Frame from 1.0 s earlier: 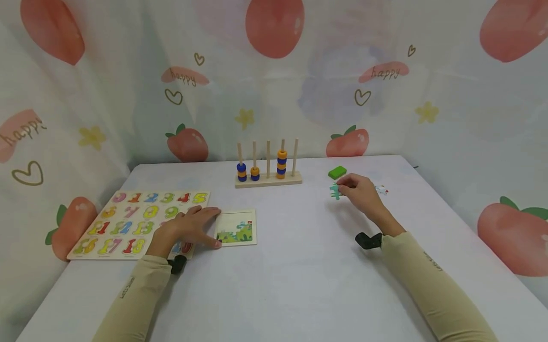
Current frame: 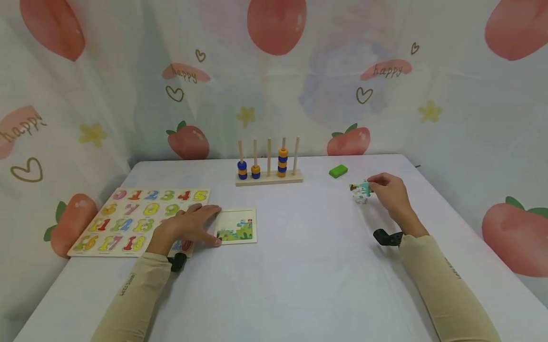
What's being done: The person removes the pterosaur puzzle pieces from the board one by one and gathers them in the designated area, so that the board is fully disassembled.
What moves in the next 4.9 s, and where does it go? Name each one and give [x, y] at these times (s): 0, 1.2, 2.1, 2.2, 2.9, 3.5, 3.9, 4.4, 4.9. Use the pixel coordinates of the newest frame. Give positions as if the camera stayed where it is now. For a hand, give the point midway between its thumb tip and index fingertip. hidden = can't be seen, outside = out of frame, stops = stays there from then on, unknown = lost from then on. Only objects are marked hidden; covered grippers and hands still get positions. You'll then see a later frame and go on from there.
teal and white jigsaw piece: [366, 188] [376, 199] stops
right hand: [378, 181] [390, 193] [391, 188] [390, 185] [360, 179] [330, 183] [314, 190] [295, 199] [276, 203]

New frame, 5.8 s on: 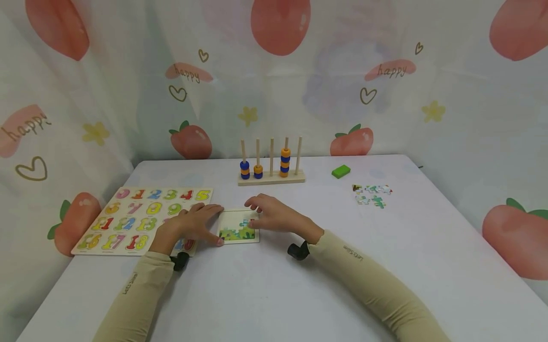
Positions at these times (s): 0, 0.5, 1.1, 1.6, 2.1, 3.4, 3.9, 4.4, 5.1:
blue, green and white jigsaw piece with red spot: [247, 223] [247, 223] [246, 223] [246, 224] [246, 223] [267, 207] [276, 203] [289, 193] [315, 180]
right hand: [257, 215] [255, 221] [255, 224] [255, 223] [256, 218] [278, 203] [287, 197] [301, 187] [328, 175]

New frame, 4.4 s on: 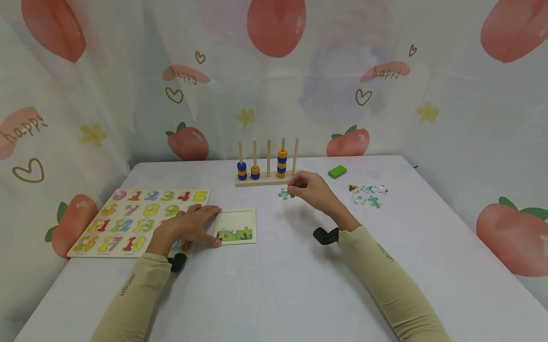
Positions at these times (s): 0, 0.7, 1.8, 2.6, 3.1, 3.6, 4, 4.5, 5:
blue, green and white jigsaw piece with red spot: [286, 193] [311, 180] [353, 172] [377, 178] [389, 187] [389, 198] stops
right hand: [298, 187] [324, 175] [366, 166] [390, 171] [402, 178] [403, 190] [403, 194] [402, 195] unknown

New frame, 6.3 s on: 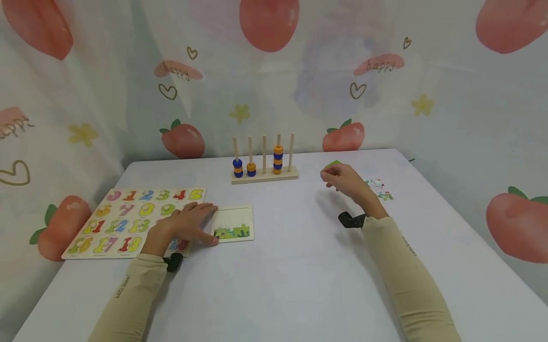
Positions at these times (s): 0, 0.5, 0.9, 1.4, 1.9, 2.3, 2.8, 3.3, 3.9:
right hand: [330, 175] [306, 177] [286, 182] [262, 191] [246, 206] [237, 217] [233, 225] [231, 230] [230, 229]

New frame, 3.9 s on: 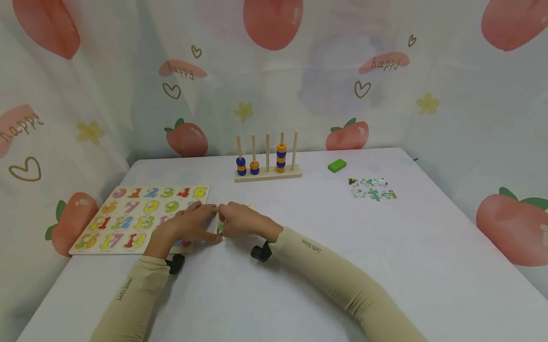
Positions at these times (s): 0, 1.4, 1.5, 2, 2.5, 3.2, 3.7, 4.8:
green corner jigsaw piece with purple patch: [222, 228] [228, 224] [229, 224] [238, 221] [248, 217] [261, 215] [270, 215] [298, 210]
right hand: [233, 227] [238, 216] [239, 215] [248, 212] [258, 209] [271, 207] [280, 206] [309, 201]

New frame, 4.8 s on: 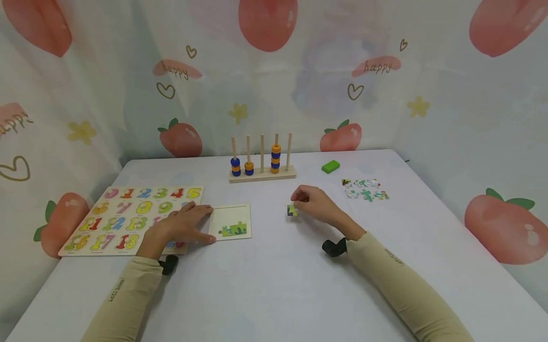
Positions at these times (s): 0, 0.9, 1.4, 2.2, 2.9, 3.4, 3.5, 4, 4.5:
green corner jigsaw piece with purple patch: [293, 210] [324, 195] [344, 188] [358, 198] [359, 206] stops
right hand: [303, 202] [333, 187] [352, 181] [366, 192] [366, 200] [367, 201] [366, 200] [364, 192] [347, 188]

